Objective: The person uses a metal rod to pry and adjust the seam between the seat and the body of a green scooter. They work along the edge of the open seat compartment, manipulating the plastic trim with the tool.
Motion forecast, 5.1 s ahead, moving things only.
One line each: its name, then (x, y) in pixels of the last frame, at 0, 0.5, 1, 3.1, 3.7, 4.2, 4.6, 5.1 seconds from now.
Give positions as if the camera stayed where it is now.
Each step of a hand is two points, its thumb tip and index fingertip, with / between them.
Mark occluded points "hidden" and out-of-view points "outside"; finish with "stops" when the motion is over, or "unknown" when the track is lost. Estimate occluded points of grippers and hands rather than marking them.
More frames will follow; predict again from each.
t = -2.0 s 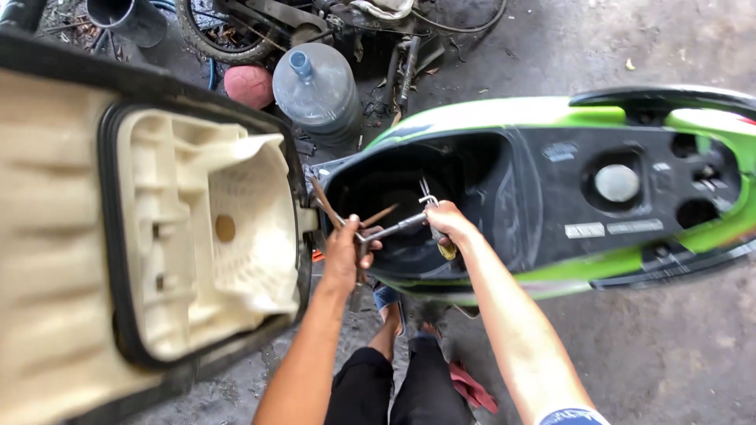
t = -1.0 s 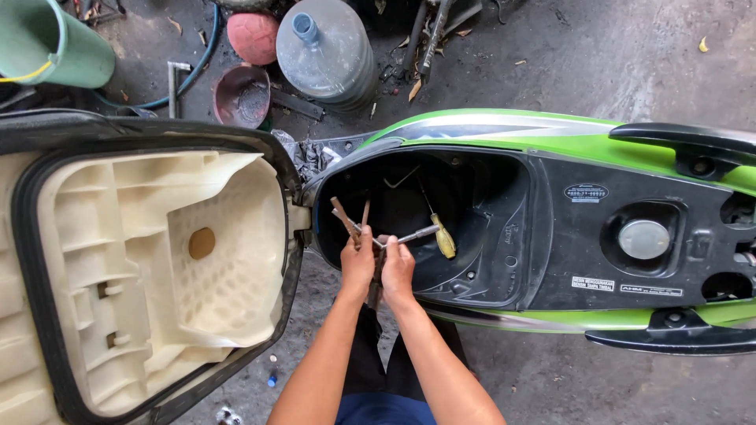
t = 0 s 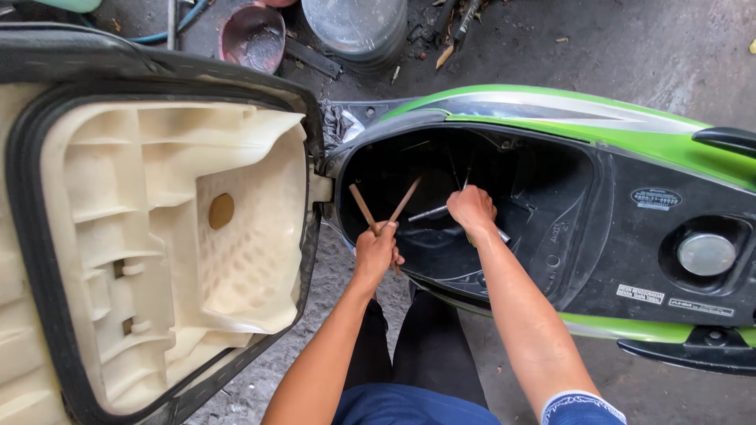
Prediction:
rusty T-handle socket wrench: (390, 221) (391, 242) (374, 282) hidden (369, 315) stops
Y-shaped metal socket wrench: (458, 207) (460, 215) (505, 204) (489, 199) stops
brown-handled screwdriver: hidden hidden (478, 243) (405, 183) (483, 173) (490, 177) (600, 158) (547, 169)
left hand: (394, 226)/(398, 226) (390, 250)/(396, 251) (362, 312)/(377, 317) unknown
right hand: (460, 193)/(466, 198) (461, 204)/(466, 212) (477, 204)/(475, 208) (423, 188)/(422, 185) (509, 178)/(504, 180) (512, 185)/(512, 184) (566, 171)/(575, 177) (522, 163)/(518, 176)

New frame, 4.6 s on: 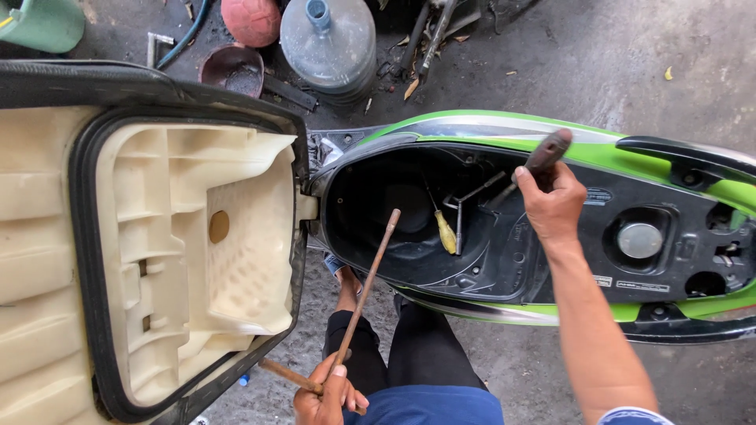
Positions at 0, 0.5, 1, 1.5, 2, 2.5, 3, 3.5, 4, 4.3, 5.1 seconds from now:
rusty T-handle socket wrench: (357, 313) (356, 315) (353, 315) (364, 303) (395, 289) (453, 263) (447, 261) (410, 252) (383, 201) (378, 196) (336, 184)
brown-handled screwdriver: (543, 157) (504, 171) (506, 175) (489, 170) stops
left hand: (341, 364)/(351, 350) (339, 368)/(347, 354) (337, 368)/(345, 352) (348, 347)/(365, 340) (395, 304)/(409, 300) (415, 273)/(426, 264) (399, 225)/(407, 227) (400, 252)/(400, 241) (354, 239)/(347, 221) (345, 224)/(343, 212) (311, 199)/(318, 198)
right hand: (518, 170)/(526, 175) (483, 167)/(480, 179) (479, 166)/(473, 184) (473, 185)/(492, 188) (441, 300)/(436, 257) (473, 272)/(465, 268) (491, 266)/(461, 258) (423, 268)/(415, 255) (384, 203)/(388, 199) (382, 197)/(386, 195) (349, 180)/(353, 176)

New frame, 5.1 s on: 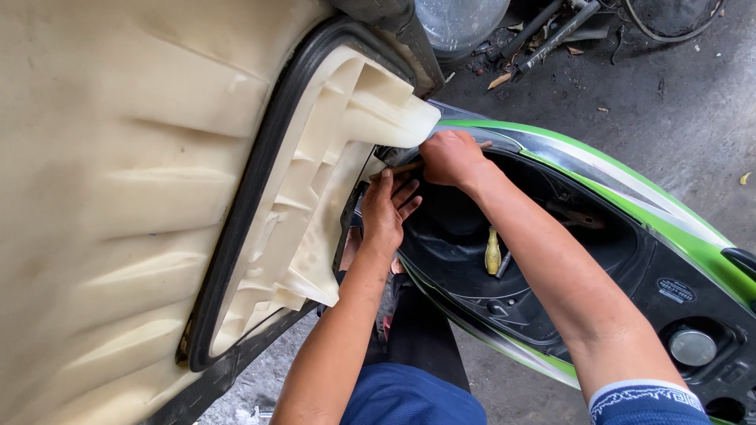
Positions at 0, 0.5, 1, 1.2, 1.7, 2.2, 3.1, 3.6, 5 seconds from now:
rusty T-handle socket wrench: (416, 163) (413, 148) (414, 155) (409, 156) (409, 161) (421, 151) (444, 191) (443, 190) (417, 176)
left hand: (388, 170)/(391, 169) (388, 161)/(386, 157) (372, 137)/(371, 133) (369, 136)/(370, 132) (376, 142)/(377, 135) (387, 132)/(390, 128) (412, 218)/(416, 209) (412, 219)/(415, 209) (399, 192)/(394, 190)
right hand: (429, 164)/(433, 161) (425, 163)/(433, 158) (415, 161)/(424, 153) (413, 161)/(423, 151) (416, 158)/(426, 154) (433, 161)/(441, 153) (461, 184)/(458, 173) (460, 182)/(456, 171) (416, 176)/(430, 162)

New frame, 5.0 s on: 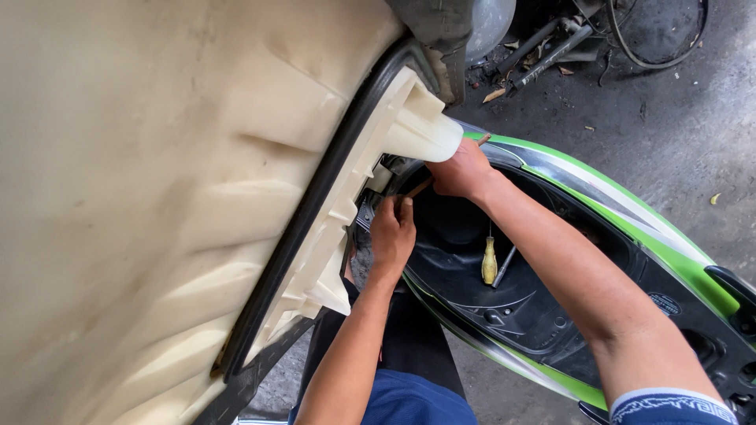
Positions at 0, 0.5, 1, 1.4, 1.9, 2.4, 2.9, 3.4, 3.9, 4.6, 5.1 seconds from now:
rusty T-handle socket wrench: (425, 185) (426, 188) (421, 191) (415, 191) (413, 189) (410, 186) (408, 176) (406, 178) (425, 163) (442, 167) (439, 166)
left hand: (408, 201)/(401, 197) (407, 199)/(403, 196) (397, 197)/(397, 193) (397, 200)/(393, 194) (394, 198)/(391, 192) (387, 193)/(384, 187) (385, 181)/(376, 173) (395, 171)/(394, 171) (402, 161)/(403, 161) (407, 159)/(410, 155) (410, 152)/(405, 142)
right hand: (425, 185)/(438, 172) (428, 190)/(440, 171) (421, 190)/(437, 174) (415, 193)/(435, 175) (412, 191)/(430, 175) (407, 189)/(429, 176) (413, 180)/(434, 177) (409, 172)/(422, 167) (427, 173)/(444, 166) (457, 177)/(460, 177) (450, 179)/(450, 176)

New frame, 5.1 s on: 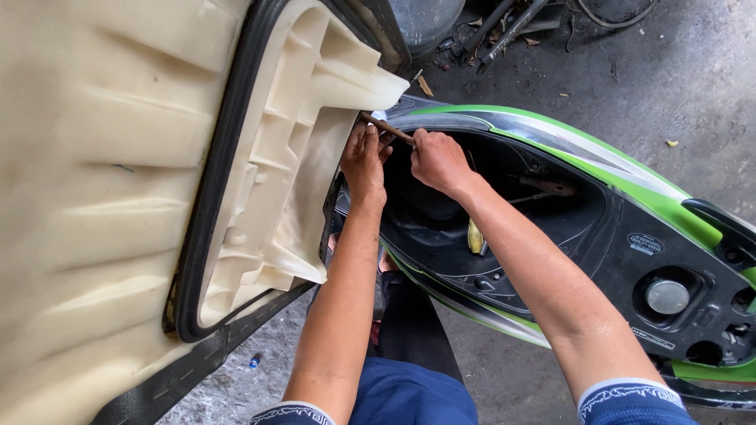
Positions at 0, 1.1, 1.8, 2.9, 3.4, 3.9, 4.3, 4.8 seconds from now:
rusty T-handle socket wrench: (404, 137) (409, 138) (414, 139) (401, 141) (405, 141) (394, 141) (392, 146) (392, 150)
left hand: (371, 125)/(366, 117) (383, 116)/(377, 111) (385, 117)/(378, 111) (368, 127)/(361, 123) (370, 132)/(359, 126) (389, 147)/(379, 138) (391, 160)/(381, 158) (383, 165)/(380, 178)
right hand: (418, 149)/(418, 147) (423, 155)/(422, 155) (426, 153)/(426, 154) (417, 152)/(417, 153) (419, 153)/(419, 151) (400, 152)/(409, 149) (396, 151)/(409, 150) (401, 143)/(395, 121)

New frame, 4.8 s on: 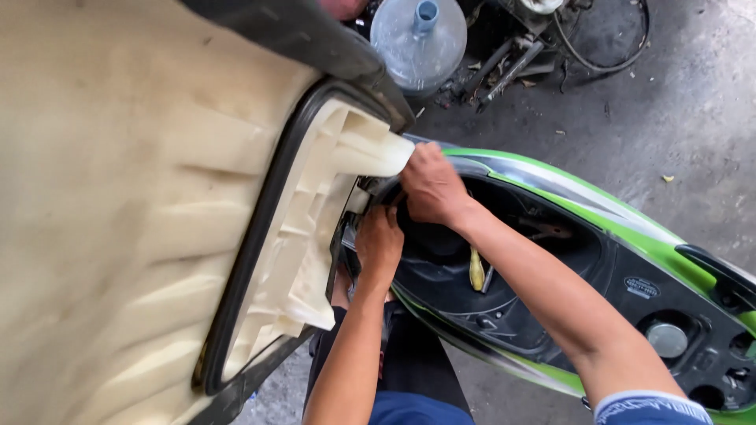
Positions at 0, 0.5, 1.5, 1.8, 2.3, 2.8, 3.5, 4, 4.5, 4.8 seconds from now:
rusty T-handle socket wrench: (400, 197) (423, 191) (418, 186) (417, 187) (412, 185) (424, 188) (405, 185) (416, 193) (419, 198) (422, 185)
left hand: (392, 210)/(388, 222) (414, 226)/(408, 235) (397, 209)/(394, 201) (407, 221)/(408, 218) (396, 176)/(384, 170) (375, 201)/(379, 201) (388, 180)/(374, 182) (379, 196)/(390, 207) (380, 217)/(387, 221) (400, 223)/(411, 229)
right hand: (409, 192)/(404, 172) (408, 204)/(423, 191) (410, 195)/(433, 194) (408, 191)/(418, 188) (429, 196)/(420, 183) (414, 198)/(428, 209) (420, 198)/(418, 191) (431, 194)/(434, 194) (404, 197)/(424, 213) (416, 186)/(422, 184)

